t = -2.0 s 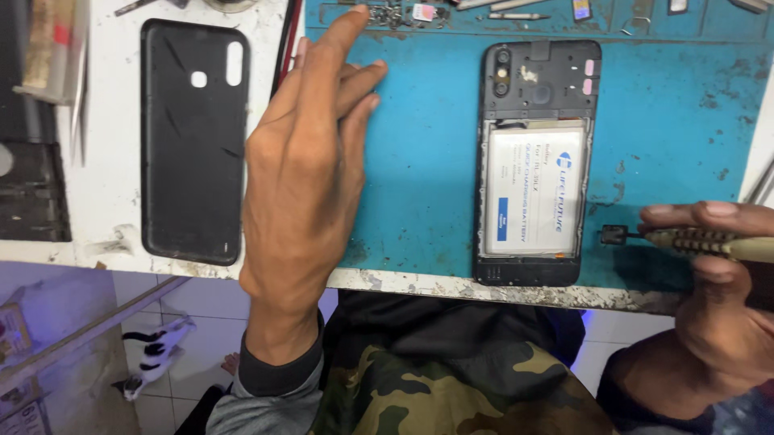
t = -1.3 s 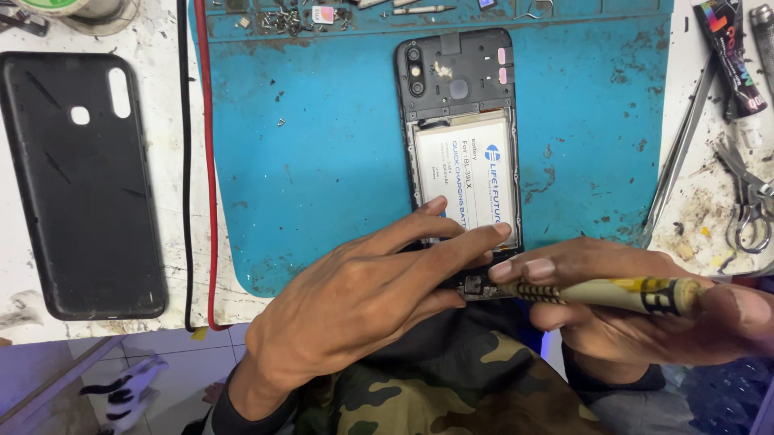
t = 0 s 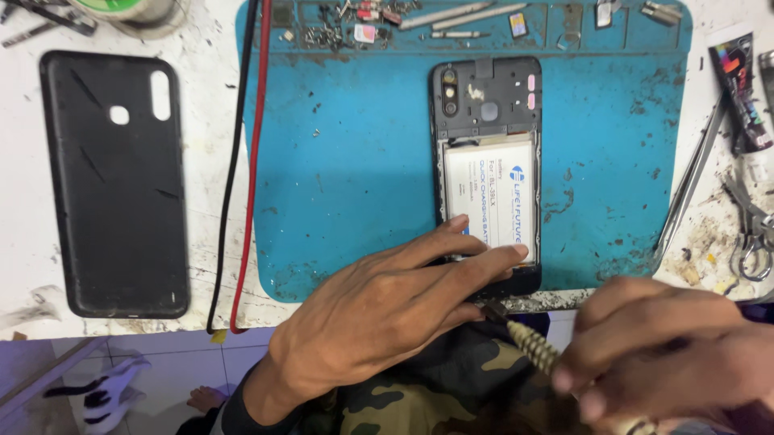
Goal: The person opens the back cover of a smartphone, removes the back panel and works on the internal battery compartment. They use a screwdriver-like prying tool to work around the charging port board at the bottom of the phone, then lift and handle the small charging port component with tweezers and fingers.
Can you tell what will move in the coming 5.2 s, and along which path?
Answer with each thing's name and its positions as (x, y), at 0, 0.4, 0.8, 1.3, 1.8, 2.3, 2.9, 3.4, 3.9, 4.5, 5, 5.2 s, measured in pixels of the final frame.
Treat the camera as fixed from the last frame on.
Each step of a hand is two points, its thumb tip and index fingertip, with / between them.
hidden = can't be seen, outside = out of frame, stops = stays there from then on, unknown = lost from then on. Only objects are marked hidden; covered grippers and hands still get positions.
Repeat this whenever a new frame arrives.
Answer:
cream-handled screwdriver: (550, 360) (520, 348) (560, 380) (567, 390) (560, 369) (574, 374) (634, 340) (662, 295) (570, 313) (485, 357) (501, 376) (518, 402)
left hand: (487, 325)/(523, 245) (483, 326)/(516, 260) (484, 335)/(509, 260) (481, 327)/(513, 259) (481, 326)/(515, 248) (483, 328)/(511, 246) (482, 302)/(500, 241) (329, 151)/(316, 93) (331, 147)/(315, 83) (459, 329)/(493, 227) (460, 317)/(498, 231) (456, 318)/(497, 233)
right hand: (708, 424)/(602, 371) (648, 420)/(594, 412) (767, 364)/(605, 393) (669, 432)/(645, 427) (666, 425)/(633, 407) (582, 427)/(642, 424) (616, 355)/(611, 320) (676, 338)/(593, 256) (658, 321)/(528, 313) outside/(548, 416) (563, 412)/(561, 391) (578, 405)/(572, 394)

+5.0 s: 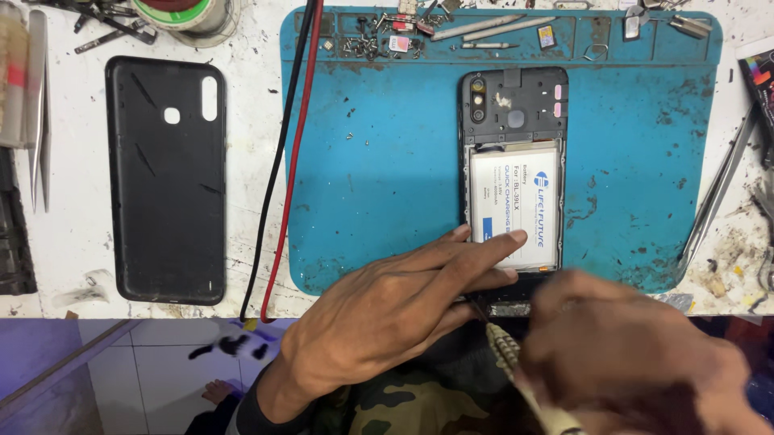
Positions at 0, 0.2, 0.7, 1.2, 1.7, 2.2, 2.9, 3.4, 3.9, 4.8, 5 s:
cream-handled screwdriver: (520, 377) (537, 404) (510, 352) (517, 354) (542, 360) (548, 374) (603, 331) (607, 329) (617, 295) stops
left hand: (480, 318)/(522, 233) (476, 318)/(521, 236) (460, 317)/(491, 236) (449, 309)/(499, 234) (451, 293)/(487, 243) (462, 295)/(470, 236) (438, 299)/(442, 252) (499, 340)/(483, 278) (503, 338)/(500, 277) (495, 323)/(496, 287) (491, 327)/(489, 258)
right hand: (583, 415)/(581, 395) (598, 410)/(592, 398) (566, 420)/(552, 412) (601, 412)/(655, 421) (545, 428)/(596, 423) outside/(618, 423) (569, 354)/(570, 330) (578, 352)/(577, 308) (598, 312)/(749, 267) (660, 281)/(570, 286) (642, 313)/(661, 254)

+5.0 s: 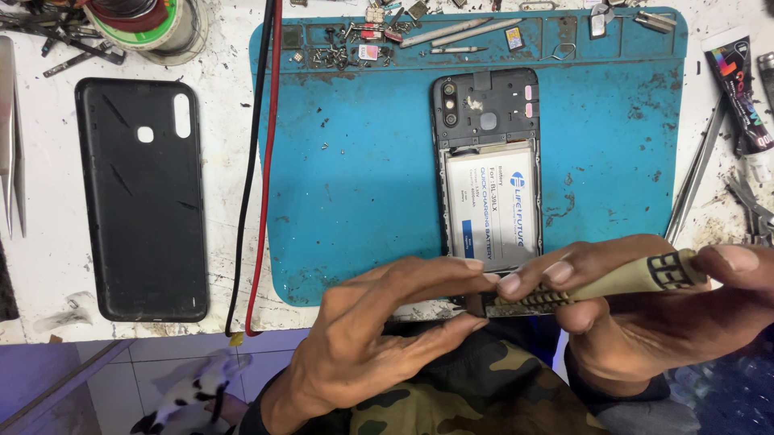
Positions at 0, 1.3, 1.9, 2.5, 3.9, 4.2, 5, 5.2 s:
cream-handled screwdriver: (593, 288) (622, 283) (615, 320) (617, 325) (647, 154) (723, 133) stops
opened smartphone with white battery: (487, 185) (487, 185) (487, 185) (487, 185) (487, 185) (487, 185) (467, 191) (470, 193)
metal tweezers: (693, 173) (693, 173) (693, 173) (693, 173) (693, 173) (693, 173) (693, 173) (765, 160)
left hand: (477, 327)/(470, 259) (474, 351)/(441, 249) (494, 346)/(474, 256) (471, 349)/(454, 247) (344, 183)/(320, 125) (330, 160)/(305, 107) (502, 299)/(457, 232) (496, 286)/(470, 212)
right hand: (621, 306)/(636, 247) (590, 299)/(732, 249) (595, 361)/(575, 311) (584, 336)/(579, 291) (623, 195)/(702, 143) (607, 197)/(671, 134) (656, 200)/(704, 162) (698, 194)/(739, 151)

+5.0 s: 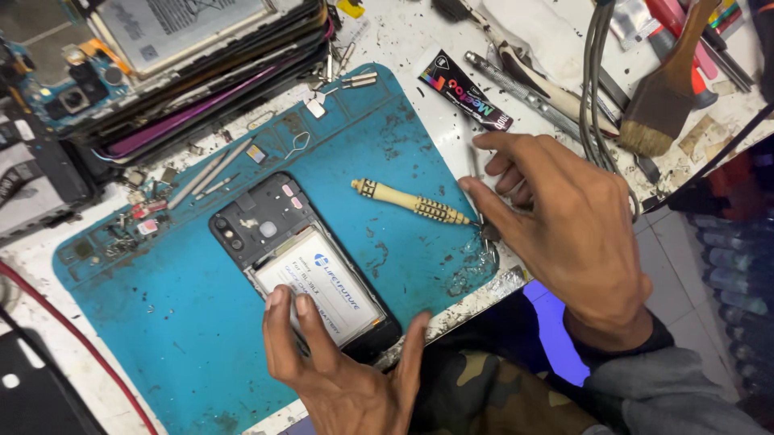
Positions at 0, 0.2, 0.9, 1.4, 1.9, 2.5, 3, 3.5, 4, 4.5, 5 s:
opened smartphone with white battery: (306, 268) (306, 271) (308, 276) (304, 275) (306, 264) (324, 249) (313, 254) (299, 266) (311, 261) (317, 259) (319, 259)
metal tweezers: (473, 163) (492, 138) (470, 201) (471, 218) (434, 207) stops
small black plastic speaker cover: (373, 342) (373, 342) (373, 342) (313, 394) (286, 388) outside outside outside stops
left hand: (416, 325)/(304, 314) (399, 319)/(298, 296) (401, 317)/(296, 300) (361, 367)/(236, 325) (284, 397)/(291, 366) outside (86, 428)/(48, 425) (384, 377)/(371, 356) (381, 364)/(379, 345) (388, 359)/(384, 347) (381, 364)/(381, 345)
right hand: (471, 189)/(482, 144) (502, 166)/(505, 120) (465, 229)/(470, 196) (473, 220)/(462, 192) (449, 211)/(446, 193) (435, 293)/(413, 276) (426, 294)/(420, 278) (436, 330)/(403, 300) (475, 359)/(426, 307) (477, 357)/(434, 307) (483, 345)/(444, 303)

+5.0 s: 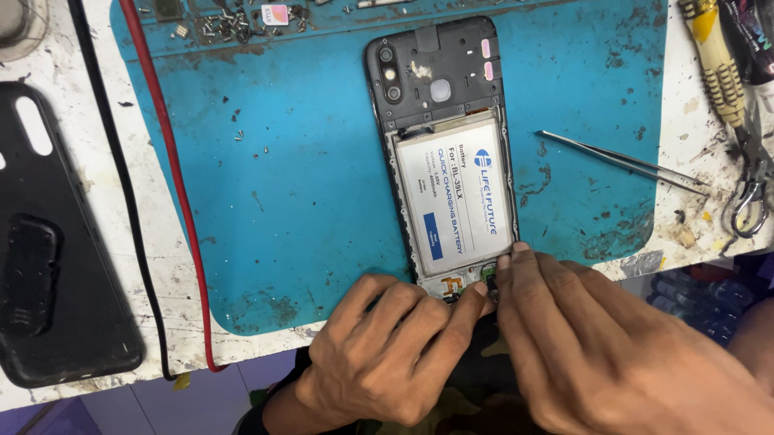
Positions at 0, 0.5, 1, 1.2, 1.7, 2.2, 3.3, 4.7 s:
metal tweezers: (624, 161) (624, 161) (624, 161) (624, 161) (609, 168) (650, 257) (611, 377) (649, 369)
green charging port board: (489, 280) (489, 280) (489, 280) (489, 280) (489, 280) (489, 280) (516, 346) (542, 359)
left hand: (461, 309)/(466, 288) (469, 310)/(469, 291) (487, 313)/(465, 288) (483, 312)/(461, 290) (481, 311)/(451, 289) (481, 305)/(459, 283) (520, 365)/(491, 338) (520, 388)/(509, 363)
right hand: (559, 323)/(535, 266) (551, 326)/(521, 262) (528, 276)/(528, 241) (552, 269)/(568, 227) (655, 212)/(645, 172) (631, 278)/(649, 263) (526, 355)/(538, 307) (535, 342)/(539, 317)

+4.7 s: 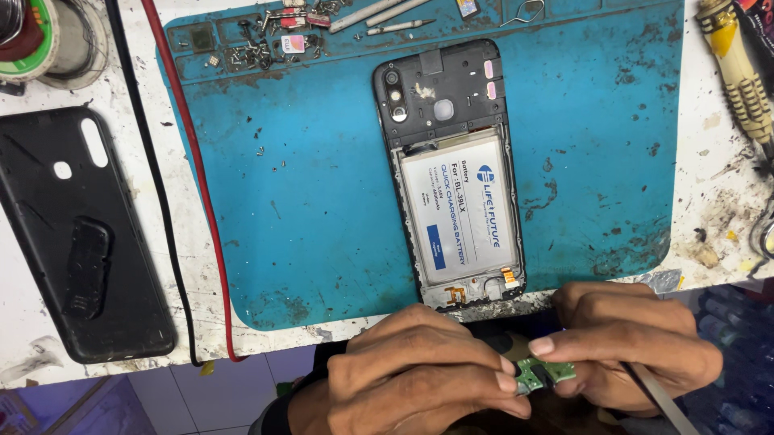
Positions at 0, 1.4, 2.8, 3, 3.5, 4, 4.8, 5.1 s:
metal tweezers: (653, 394) (642, 393) (640, 390) (639, 392) (639, 390) (641, 389) (669, 341) (655, 396)
green charging port board: (542, 375) (537, 376) (535, 365) (534, 368) (537, 372) (538, 374) (483, 350) (479, 351)
left hand: (520, 402)/(507, 376) (529, 403)/(496, 354) (527, 389)/(500, 348) (528, 393)/(497, 348) (535, 400)/(497, 348) (535, 403)/(502, 350) (497, 362)/(460, 311) (503, 374)/(455, 322)
right hand: (545, 358)/(548, 332) (574, 361)/(553, 342) (560, 359)/(548, 337) (556, 336)/(552, 334) (573, 361)/(546, 339) (576, 353)/(551, 338) (526, 364)/(540, 301) (528, 356)/(531, 320)

